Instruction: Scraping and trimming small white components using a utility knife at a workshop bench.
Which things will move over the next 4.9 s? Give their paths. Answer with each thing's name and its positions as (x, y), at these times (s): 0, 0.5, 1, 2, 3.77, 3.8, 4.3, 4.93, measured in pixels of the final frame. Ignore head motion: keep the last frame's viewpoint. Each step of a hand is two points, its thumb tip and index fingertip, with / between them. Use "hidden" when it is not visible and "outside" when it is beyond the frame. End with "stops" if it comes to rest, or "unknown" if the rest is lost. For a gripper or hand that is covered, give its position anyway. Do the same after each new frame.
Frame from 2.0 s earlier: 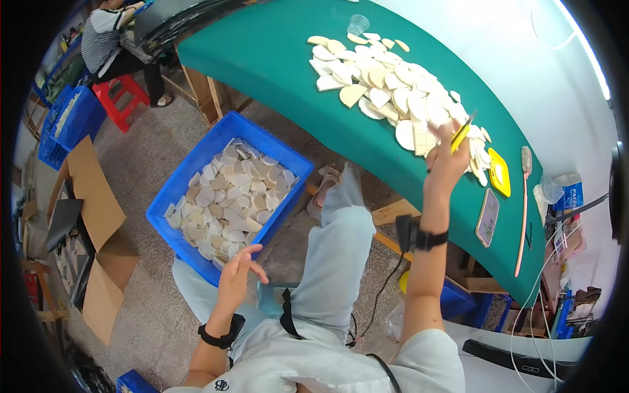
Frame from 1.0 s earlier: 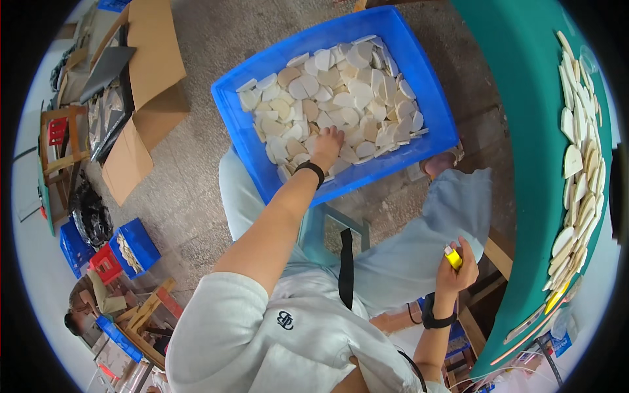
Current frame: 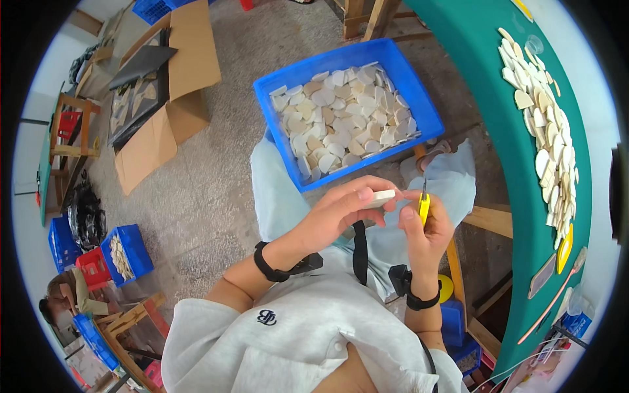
yellow utility knife: (424, 207) (414, 213) (397, 226) (390, 228) (384, 230) (384, 230) (383, 225) (412, 213)
small white half-oval piece: (378, 197) (352, 212) (360, 206) (356, 214) (347, 216) (347, 217) (344, 217) (336, 212)
left hand: (366, 186)/(392, 194) (354, 187)/(369, 210) (381, 227)/(375, 199) (380, 220)/(364, 210) (371, 220)/(358, 214) (371, 220)/(358, 215) (371, 217)/(356, 217) (334, 172)/(342, 215)
right hand: (399, 210)/(407, 194) (390, 216)/(398, 201) (384, 232)/(395, 207) (383, 239)/(391, 211) (377, 241)/(388, 214) (376, 241)/(387, 214) (377, 235)/(388, 209) (402, 221)/(408, 203)

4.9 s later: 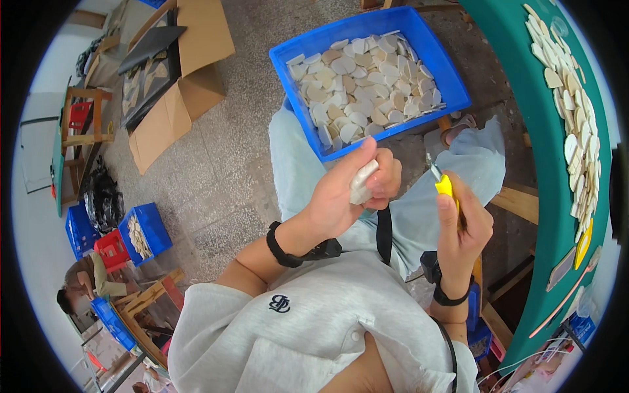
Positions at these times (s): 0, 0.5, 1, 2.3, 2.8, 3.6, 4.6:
yellow utility knife: (445, 188) (415, 207) (416, 208) (413, 207) stops
small white half-oval piece: (363, 183) (376, 184) (377, 186) (373, 182) (370, 187) (370, 185) (368, 191)
left hand: (361, 137)/(369, 186) (404, 199)/(388, 183) (404, 196)/(388, 184) (409, 199)/(386, 184) (403, 198)/(383, 185) (406, 199)/(382, 184) (402, 199)/(381, 189)
right hand: (435, 196)/(441, 176) (401, 220)/(415, 191) (405, 221)/(417, 192) (400, 220)/(414, 191) (402, 214)/(414, 187) (401, 217)/(415, 191) (402, 219)/(416, 191)

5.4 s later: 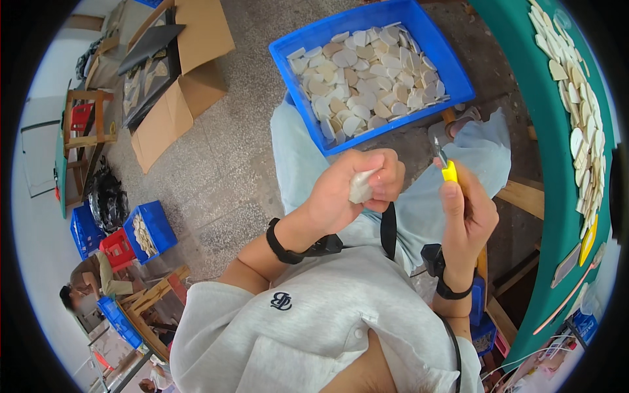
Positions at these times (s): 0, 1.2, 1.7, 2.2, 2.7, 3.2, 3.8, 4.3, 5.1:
yellow utility knife: (449, 174) (451, 182) (426, 205) (421, 203) (422, 200) (419, 202) (416, 204) (420, 186) (426, 160)
small white half-oval piece: (362, 186) (382, 200) (385, 183) (383, 184) (374, 180) (374, 183) (374, 189) (372, 184) (387, 191)
left hand: (368, 142)/(368, 185) (390, 155)/(398, 210) (414, 202)/(396, 177) (412, 195)/(389, 175) (413, 199)/(391, 179) (408, 191)/(386, 182) (409, 198)/(384, 189) (406, 186)/(384, 189) (372, 193)/(404, 188)
right hand: (441, 184)/(444, 167) (424, 194)/(430, 186) (416, 218)/(427, 189) (416, 217)/(428, 188) (410, 211)/(421, 182) unknown

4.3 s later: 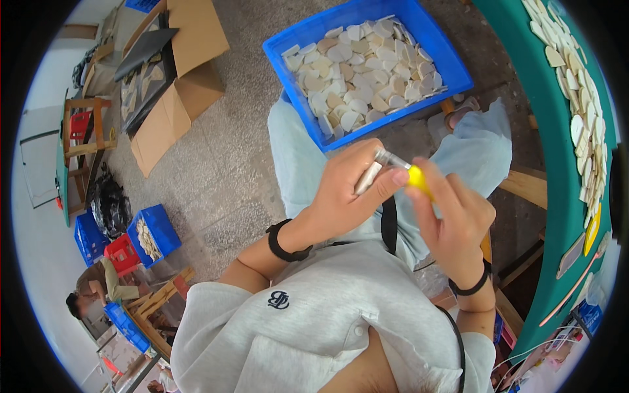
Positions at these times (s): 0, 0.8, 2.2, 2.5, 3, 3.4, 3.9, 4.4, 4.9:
yellow utility knife: (417, 178) (422, 151) (411, 187) (452, 145) (470, 161) (457, 163) (461, 168) (473, 164) (477, 169)
small white half-oval piece: (368, 178) (383, 184) (368, 179) (365, 176) (386, 154) (490, 58) hidden hidden hidden
left hand: (402, 179)/(380, 183) (365, 186)/(401, 180) (401, 181)/(377, 176) (369, 153)/(370, 181) (383, 111)/(400, 147) (503, 48)/(502, 49) (540, 54)/(532, 48) (353, 66)/(355, 49) (364, 104)/(363, 85)
right hand: (411, 189)/(424, 162) (393, 164)/(399, 145) (406, 198)/(416, 170) (444, 155)/(448, 137) (467, 168)/(468, 154) (457, 164)/(459, 156) (459, 169)/(460, 161) (466, 164)/(477, 156) (468, 164)/(477, 160)

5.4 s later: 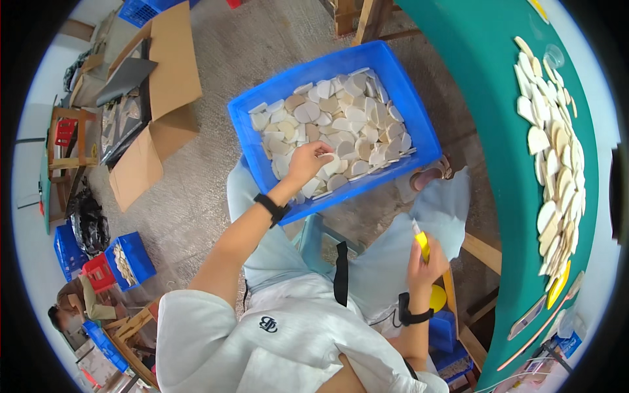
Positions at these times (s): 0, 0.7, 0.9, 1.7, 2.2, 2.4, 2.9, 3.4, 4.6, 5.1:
yellow utility knife: (423, 243) (374, 289) (363, 316) (351, 333) (355, 328) (343, 322) (329, 328) (326, 334) (339, 325) (323, 331)
small white half-oval piece: (325, 157) (334, 280) (335, 290) (328, 319) (334, 315) (323, 305) (283, 318) (285, 321) (265, 311) (285, 315)
left hand: (331, 160)/(329, 154) (318, 293)/(328, 255) (316, 304)/(331, 275) (312, 340)/(330, 316) (313, 341)/(333, 301) (304, 319)/(326, 298) (306, 340)/(296, 313) (310, 336)/(296, 317) (254, 290)/(275, 309) (311, 338)/(294, 314)
right hand: (417, 241)/(425, 233) (341, 290)/(342, 282) (334, 294)/(342, 288) (334, 301)/(347, 303) (331, 296)/(344, 296) (312, 301)/(324, 298) (321, 331)/(325, 312) (321, 337)/(322, 319) (328, 328)/(338, 306) (315, 336)/(317, 318)

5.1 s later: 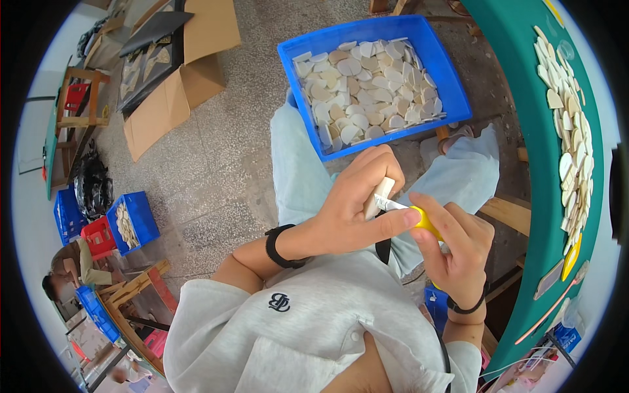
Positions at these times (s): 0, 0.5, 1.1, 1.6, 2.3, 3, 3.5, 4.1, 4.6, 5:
yellow utility knife: (421, 217) (420, 210) (439, 203) (418, 220) (412, 215) (412, 217) (407, 210) (450, 174) (439, 195) (421, 215)
small white half-oval piece: (378, 197) (375, 200) (363, 194) (377, 198) (371, 201) (370, 202) (365, 198) (358, 192) (375, 195) (379, 201)
left hand: (412, 223)/(388, 198) (410, 215)/(387, 200) (372, 158)/(369, 198) (414, 220)/(387, 197) (407, 211)/(378, 204) (406, 212)/(378, 204) (402, 201)/(377, 202) (359, 157)/(361, 196) (390, 170)/(380, 204) (416, 215)/(389, 200)
right hand: (408, 231)/(417, 197) (412, 221)/(425, 187) (428, 211)/(438, 180) (408, 233)/(419, 199) (406, 226)/(418, 196) (401, 230)/(413, 198) (400, 222)/(415, 192) (447, 183)/(449, 166) (429, 205)/(436, 182) (409, 228)/(424, 197)

